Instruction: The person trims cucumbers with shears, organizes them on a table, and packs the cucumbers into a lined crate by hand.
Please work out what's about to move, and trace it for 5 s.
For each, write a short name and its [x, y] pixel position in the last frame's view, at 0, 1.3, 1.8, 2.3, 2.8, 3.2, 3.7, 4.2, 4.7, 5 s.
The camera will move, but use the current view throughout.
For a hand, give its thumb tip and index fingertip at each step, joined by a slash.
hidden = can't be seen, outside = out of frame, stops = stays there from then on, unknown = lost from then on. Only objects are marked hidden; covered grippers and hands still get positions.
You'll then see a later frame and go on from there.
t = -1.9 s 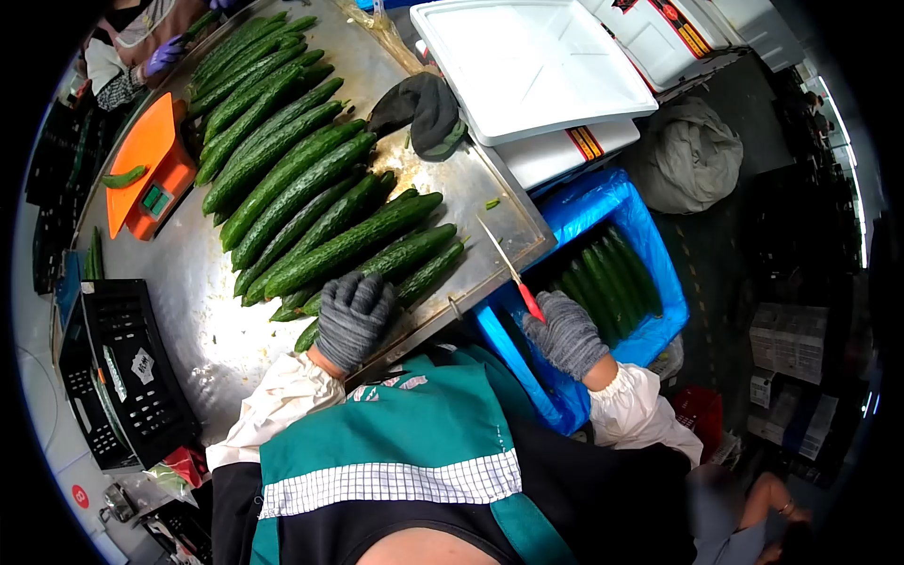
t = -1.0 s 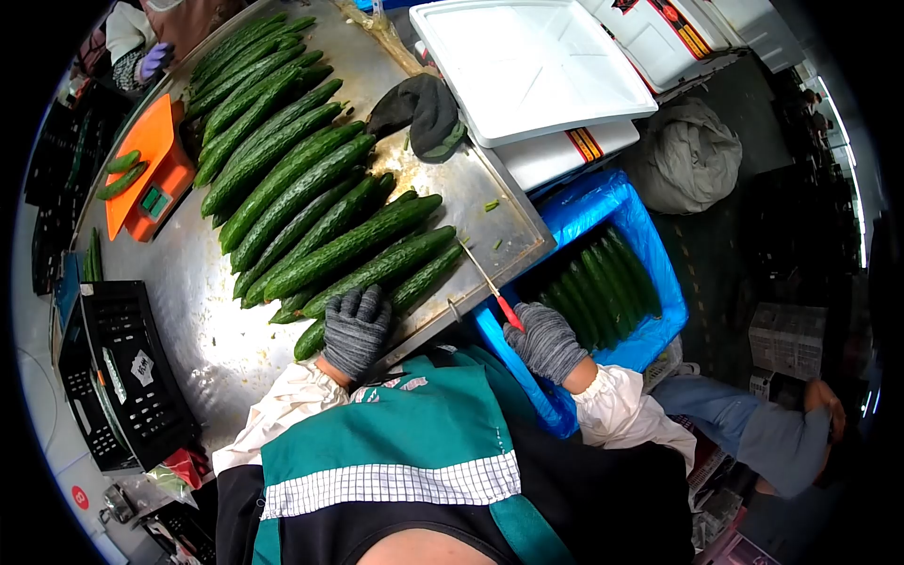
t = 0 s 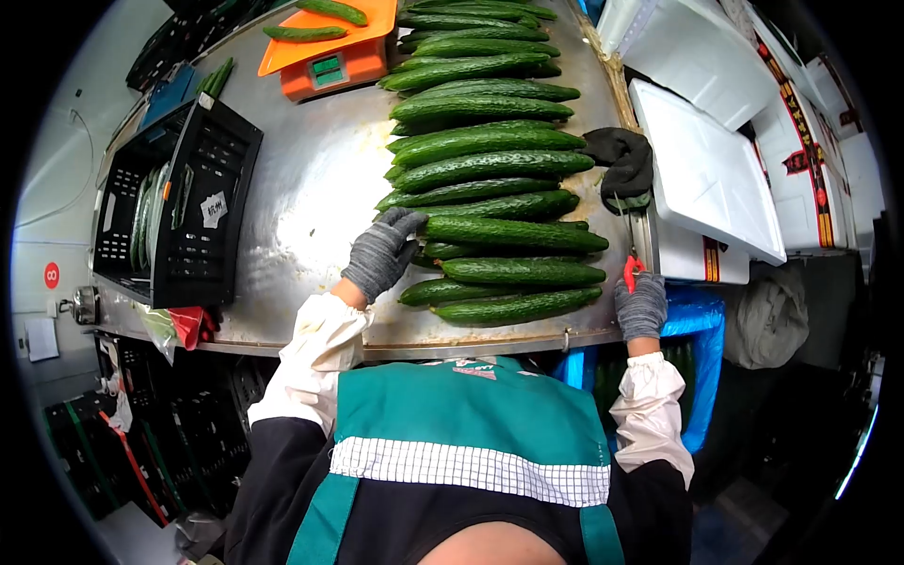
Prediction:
long green cucumber: [511, 233] [488, 229] [468, 198] [476, 202] stops
green cucumber: [523, 271] [523, 271] [523, 271] [523, 271] [512, 278] [508, 280] [501, 278] [495, 276] [494, 265] [479, 243]
left hand: [411, 242]/[423, 213] [406, 239]/[404, 237] [362, 222]/[360, 220] [422, 277]/[424, 265] [425, 275]/[431, 257] [434, 277]/[439, 265] [418, 269]/[420, 260] [403, 256]/[406, 265] [403, 263]/[401, 270] [388, 240]/[386, 250]
right hand: [622, 283]/[638, 275] [508, 247]/[506, 209] [470, 209]/[462, 176] [478, 219]/[469, 180] [514, 293]/[512, 259] unknown

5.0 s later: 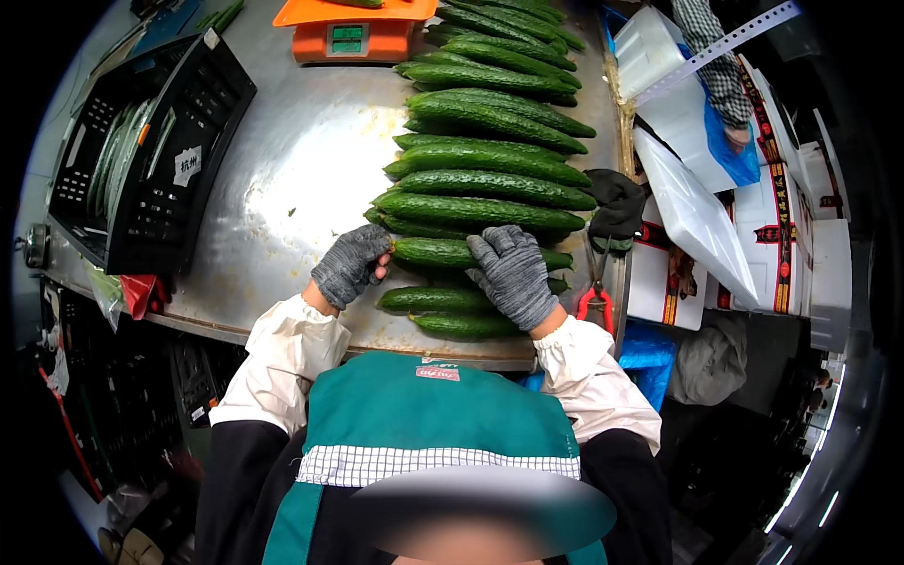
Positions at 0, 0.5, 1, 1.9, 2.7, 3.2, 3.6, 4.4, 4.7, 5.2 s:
slender green cucumber: [475, 325] [475, 325] [485, 327] [482, 342] [467, 283] [475, 274] stops
left hand: [386, 239]/[382, 248] [367, 237]/[369, 243] [382, 326]/[384, 322] [410, 329]/[408, 330] [381, 347]/[385, 331] [407, 353]/[412, 339] [506, 353]/[531, 345] [591, 377]/[615, 381] [592, 369]/[609, 361] [553, 363]/[572, 347]
right hand: [476, 274]/[474, 239] [496, 272]/[510, 235] [512, 352]/[519, 324] [512, 363]/[517, 337] [485, 304]/[487, 277] [518, 337]/[523, 312] [532, 315]/[504, 309] [658, 540]/[658, 538] [628, 501]/[629, 502] [630, 378]/[638, 371]

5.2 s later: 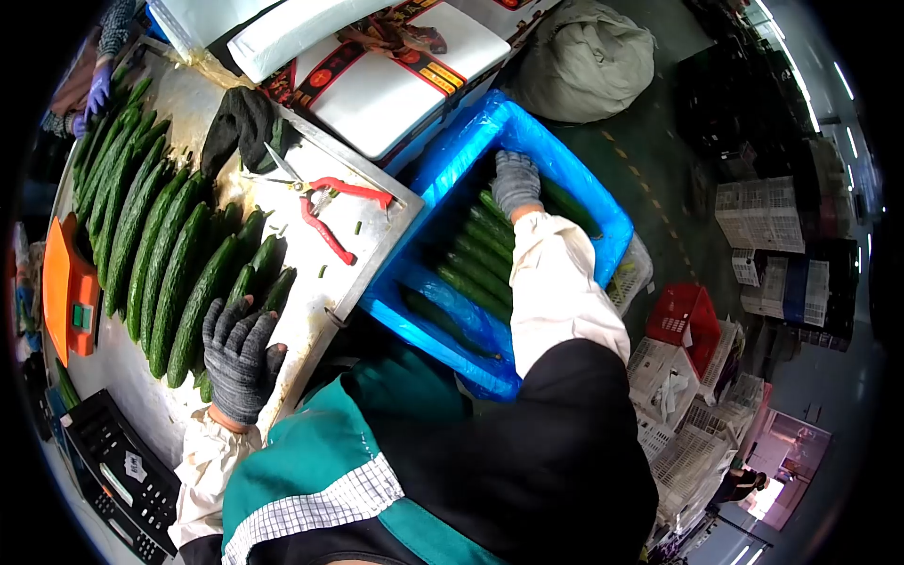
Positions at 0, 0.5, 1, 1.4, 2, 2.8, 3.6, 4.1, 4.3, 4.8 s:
bunch of green cucumbers: [557, 201] [521, 182] [534, 194] [534, 192] [521, 182] [524, 228] [592, 253] [390, 350] [223, 368] [220, 347]
left hand: [281, 344]/[270, 316] [258, 346]/[251, 323] [269, 351]/[257, 328] [268, 352]/[255, 334] [260, 353]/[246, 339] [279, 347]/[265, 336] [307, 338]/[291, 330] [265, 385]/[259, 248] [173, 329]/[235, 246] [165, 370]/[219, 325]
right hand: [499, 169]/[500, 153] [511, 175]/[512, 154] [477, 210]/[489, 175] [474, 203]/[478, 175] [470, 182]/[470, 170] [535, 202]/[543, 200] [691, 217]/[683, 215] [794, 84]/[700, 132] [265, 13]/[266, 56] [288, 146]/[286, 162]

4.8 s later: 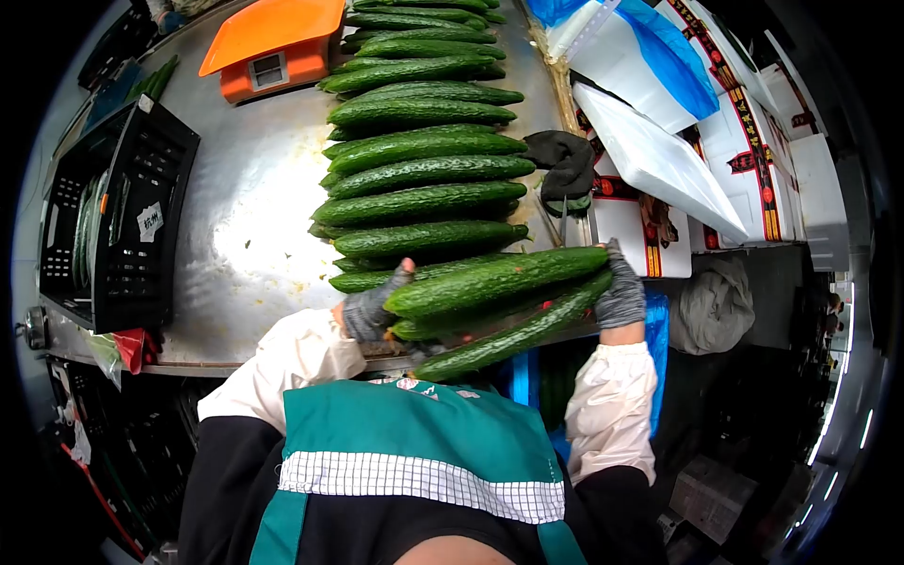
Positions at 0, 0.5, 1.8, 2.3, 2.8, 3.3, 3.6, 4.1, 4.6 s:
bunch of green cucumbers: [497, 302] [430, 320] stops
left hand: [407, 251]/[465, 272] [321, 265]/[369, 294] [346, 330]/[347, 300] [322, 329]/[329, 323] [345, 325]/[347, 332] [328, 340]/[329, 337] [348, 357]/[347, 340] [317, 338]/[316, 331] [348, 358]/[347, 361]
right hand: [613, 241]/[599, 244] [535, 279]/[523, 276] [573, 302]/[576, 290] [556, 300]/[575, 281] [548, 296]/[560, 277] [555, 299]/[565, 284] [560, 302]/[570, 288] stops

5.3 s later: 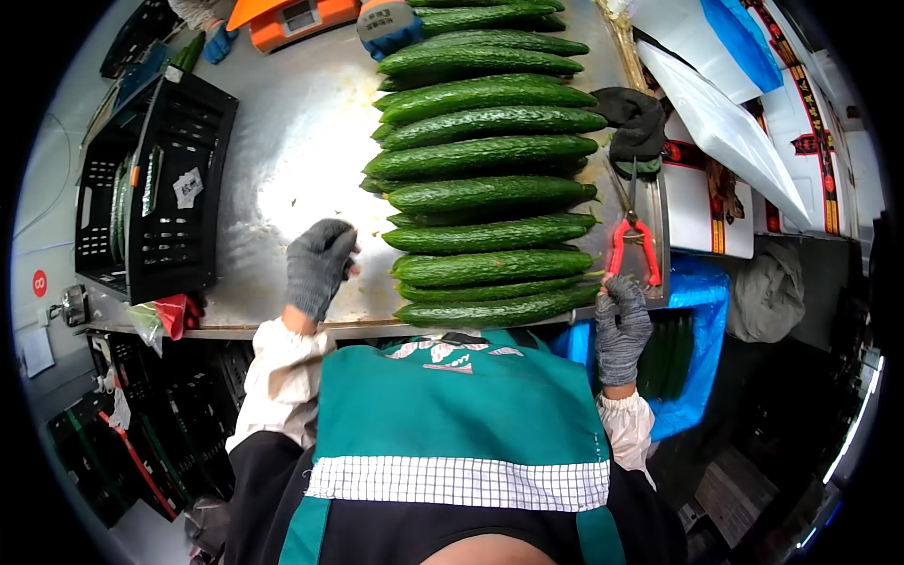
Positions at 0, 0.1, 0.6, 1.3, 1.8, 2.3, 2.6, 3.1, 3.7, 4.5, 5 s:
red-handled shears: [631, 223] [631, 223] [631, 223] [631, 223] [629, 220] [624, 217] [647, 261] [609, 339] [608, 325] [606, 327] [613, 346]
left hand: [353, 232]/[357, 234] [360, 202]/[364, 203] [573, 307]/[599, 306] [603, 253]/[591, 242] [564, 268]/[569, 256] [562, 282]/[586, 266] [559, 281]/[579, 256] [553, 278]/[568, 251] stops
right hand: [602, 295]/[609, 280] [589, 297]/[594, 282] [617, 290]/[595, 273] [714, 494]/[711, 489] [632, 269]/[647, 251] [618, 257]/[637, 237] [645, 301]/[656, 286] [619, 375]/[618, 361] [615, 361]/[618, 346] [608, 358]/[620, 354] [618, 378]/[622, 366]

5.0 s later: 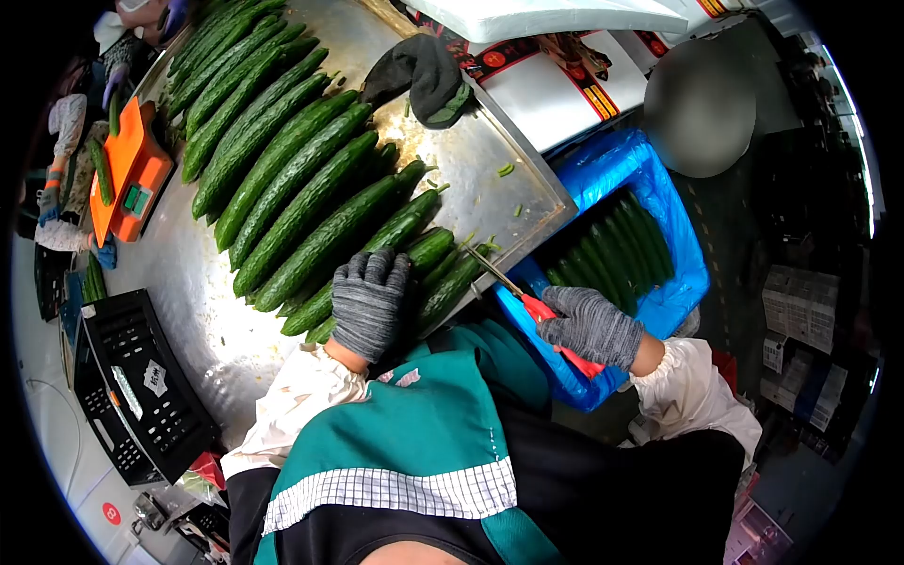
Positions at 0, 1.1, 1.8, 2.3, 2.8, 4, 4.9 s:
red-handled shears: [525, 298] [501, 290] [522, 297] [518, 292] [519, 204] [469, 149] [469, 149]
right hand: [539, 334]/[544, 313] [516, 328]/[529, 316] [534, 334]/[544, 313] [527, 327]/[540, 313] [529, 237]/[537, 218] [538, 292]/[546, 273] [536, 300]/[539, 277]

